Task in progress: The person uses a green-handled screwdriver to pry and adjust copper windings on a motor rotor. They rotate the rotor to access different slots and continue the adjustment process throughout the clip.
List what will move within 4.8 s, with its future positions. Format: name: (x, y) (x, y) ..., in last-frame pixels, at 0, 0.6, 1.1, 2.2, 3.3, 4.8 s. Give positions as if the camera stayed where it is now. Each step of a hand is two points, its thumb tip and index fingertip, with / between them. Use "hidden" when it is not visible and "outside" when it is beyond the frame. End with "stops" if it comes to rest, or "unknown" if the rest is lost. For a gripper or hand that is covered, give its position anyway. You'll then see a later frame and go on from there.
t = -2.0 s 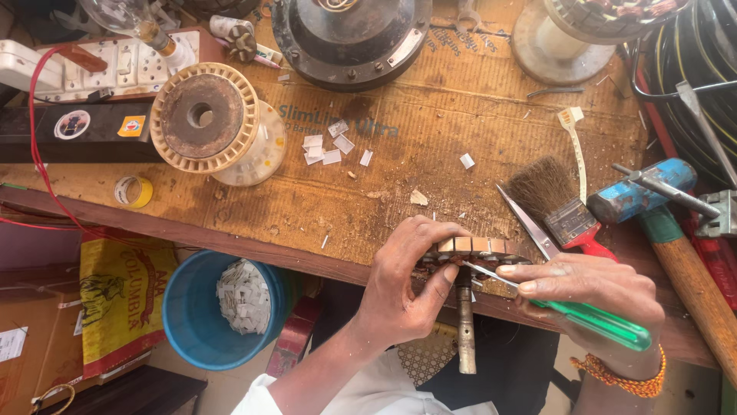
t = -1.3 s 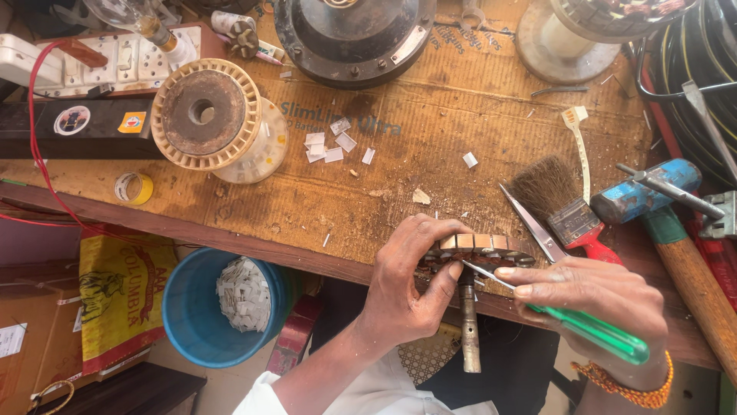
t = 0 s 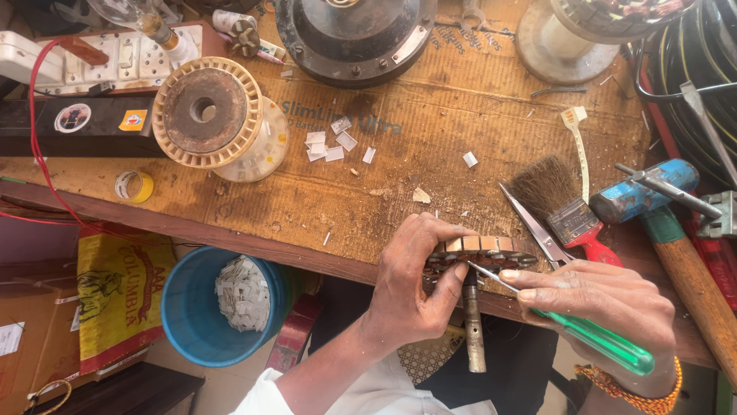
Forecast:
green-handled screwdriver: (560, 318) (555, 315) (563, 278) (673, 282) (619, 321) (622, 310)
motor rotor with copper windings and shaft: (473, 256) (476, 249) (474, 253) (484, 263) stops
left hand: (457, 266)/(463, 240) (460, 262)/(466, 232) (470, 263)/(473, 227) (464, 285)/(477, 243) (480, 272)/(501, 239) (473, 270)/(500, 233)
right hand: (522, 323)/(526, 288) (542, 329)/(530, 295) (546, 303)/(542, 272) (674, 308)/(647, 265) (596, 317)/(600, 290) (590, 321)/(582, 276)

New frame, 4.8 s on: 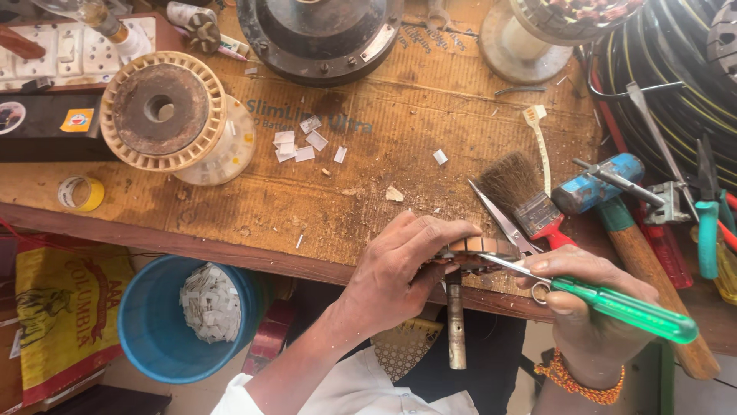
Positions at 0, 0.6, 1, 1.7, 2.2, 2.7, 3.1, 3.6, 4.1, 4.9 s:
green-handled screwdriver: (582, 292) (572, 284) (570, 332) (574, 294) (569, 295) (587, 301) (564, 348) (560, 354) (570, 212) (532, 185)
motor rotor with copper windings and shaft: (457, 256) (454, 264) (457, 272) (461, 262) (461, 264) (459, 278) (462, 274) (457, 258) (467, 277) (468, 267)
left hand: (445, 265)/(469, 227) (451, 276)/(476, 243) (456, 280)/(483, 252) (452, 273)/(477, 241) (456, 270)/(480, 237) (462, 287)/(492, 262) (455, 280)/(485, 255) (446, 269)/(466, 230) (466, 313)/(488, 261) (461, 292)/(479, 248)
right hand: (556, 305)/(545, 264) (544, 287)/(541, 263) (564, 360)/(536, 327) (541, 292)/(540, 275) (528, 293)/(533, 261) (557, 307)/(547, 282) (517, 337)/(526, 303) (532, 369)/(527, 315) (543, 190)/(532, 185) (498, 164)/(498, 162)

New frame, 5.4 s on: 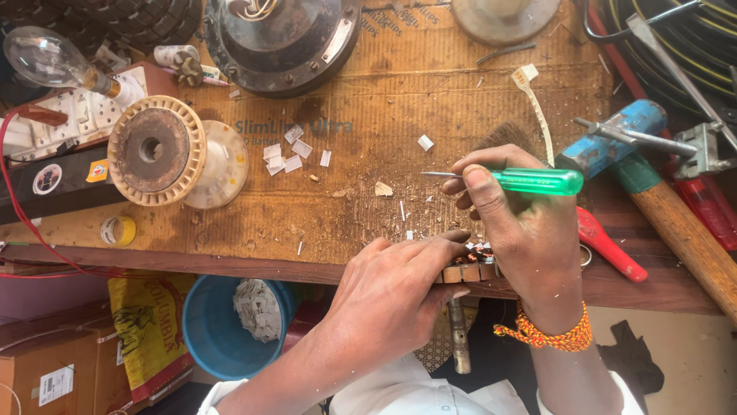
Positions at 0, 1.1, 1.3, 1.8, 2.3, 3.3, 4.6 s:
green-handled screwdriver: (504, 180) (542, 303) (588, 319) (519, 345) (531, 363) (519, 353) (518, 324)
motor rotor with copper windings and shaft: (454, 267) (448, 304) (449, 307) (446, 310) (449, 312) (444, 313) (442, 304)
left hand: (444, 292)/(457, 254) (445, 345)/(440, 338) (440, 351)/(436, 343) (446, 358)/(439, 355) (442, 353)/(440, 354) (441, 355)/(439, 353) (446, 349)/(433, 335)
right hand: (471, 170)/(462, 168) (529, 297)/(525, 291) (573, 332)/(571, 307) (474, 333)/(493, 325) (494, 348)/(507, 347) (479, 340)/(492, 332) (482, 322)/(485, 300)

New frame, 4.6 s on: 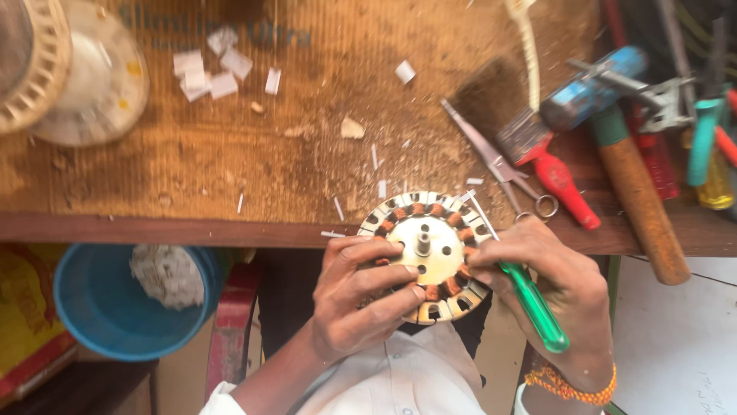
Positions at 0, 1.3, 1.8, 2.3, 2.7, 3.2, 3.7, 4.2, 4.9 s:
green-handled screwdriver: (514, 272) (465, 256) (467, 241) (415, 223) (427, 212) (470, 194) (488, 238) (473, 194) (457, 176)
motor rotor with copper windings and shaft: (425, 256) (394, 169) (357, 160) (353, 165) (355, 170) (350, 174) (353, 173) (359, 161) (350, 164)
left hand: (429, 304)/(419, 292) (402, 232)/(361, 141) (363, 218)/(302, 140) (352, 221)/(305, 166) (352, 224)/(306, 169) (348, 245)/(271, 169) (327, 229)/(244, 168) (346, 228)/(309, 157) (329, 230)/(303, 167)
right hand: (470, 271)/(477, 248) (401, 254)/(429, 236) (395, 232)/(421, 218) (353, 211)/(372, 209) (357, 198)/(394, 198) (463, 228)/(440, 153) (465, 266)/(452, 208) (438, 191)/(457, 166) (412, 183)/(429, 147)

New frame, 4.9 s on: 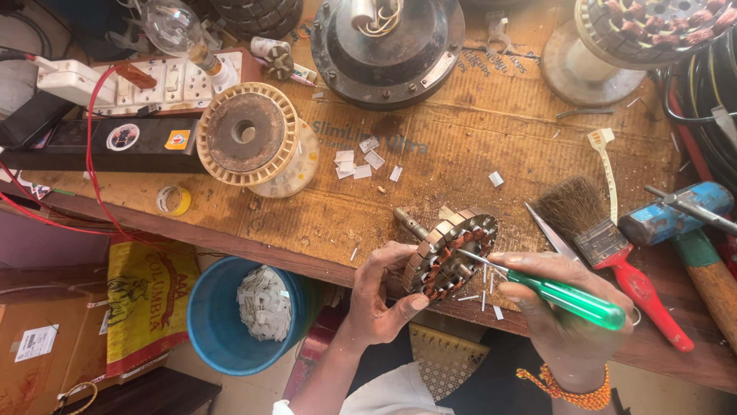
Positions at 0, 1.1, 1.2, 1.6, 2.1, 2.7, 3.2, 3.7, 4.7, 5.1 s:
green-handled screwdriver: (539, 285) (532, 273) (528, 267) (531, 269) (550, 314) (558, 255) (526, 223) (499, 261) (536, 324) (570, 307)
motor rotor with copper windings and shaft: (451, 256) (451, 257) (450, 257) (452, 258) (454, 258) (453, 258) (447, 260) (442, 251) (458, 258) (471, 276)
left hand: (426, 302)/(415, 250) (425, 303)/(415, 252) (424, 303)/(415, 252) (411, 281)/(409, 244) (417, 284)/(413, 244) (425, 289)/(419, 246) (433, 290)/(429, 241) (448, 265)/(441, 219) (461, 270)/(457, 236) (462, 291)/(475, 254)
right hand: (500, 281)/(517, 257) (493, 271)/(506, 248) (489, 273)/(503, 247) (505, 292)/(501, 258) (538, 325)/(537, 287) (539, 272)/(545, 242) (502, 247)/(500, 219) (459, 267)/(478, 243) (516, 323)/(535, 295) (525, 302)/(539, 275)

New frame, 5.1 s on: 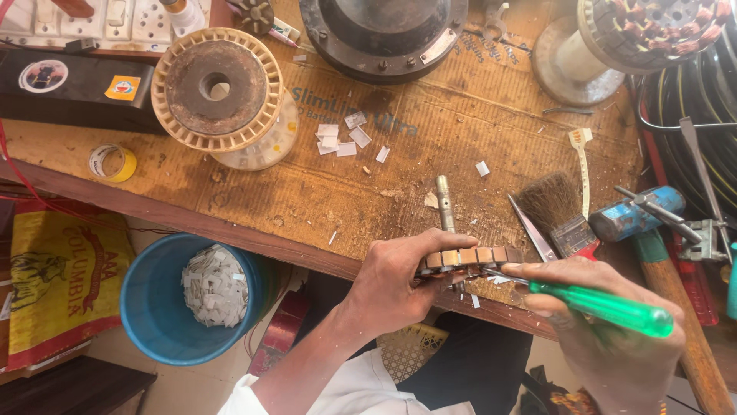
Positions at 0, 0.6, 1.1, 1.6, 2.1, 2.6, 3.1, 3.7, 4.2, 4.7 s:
green-handled screwdriver: (564, 294) (508, 337) (646, 275) (560, 219) (550, 248) (554, 262) (546, 268) (529, 278) (545, 269) (590, 341)
motor rotor with copper windings and shaft: (463, 262) (458, 255) (468, 271) (469, 257) (469, 272) (467, 288) (473, 292) (463, 301) (465, 290) (466, 283)
left hand: (451, 276)/(471, 239) (452, 266)/(459, 233) (457, 283)/(474, 249) (450, 277)/(460, 232) (467, 287)/(449, 251) (446, 310)/(462, 269) (460, 324)/(470, 272) (459, 321)/(468, 280) (452, 309)/(476, 268) (457, 304)/(477, 262)
right hand: (521, 289)/(534, 263) (478, 313)/(504, 302) (654, 287)/(629, 251) (547, 202)/(536, 198) (535, 229)/(525, 221) (538, 245)/(523, 237) (535, 253)/(525, 242) (514, 267)/(508, 253) (530, 252)/(517, 242) (587, 340)/(587, 317)

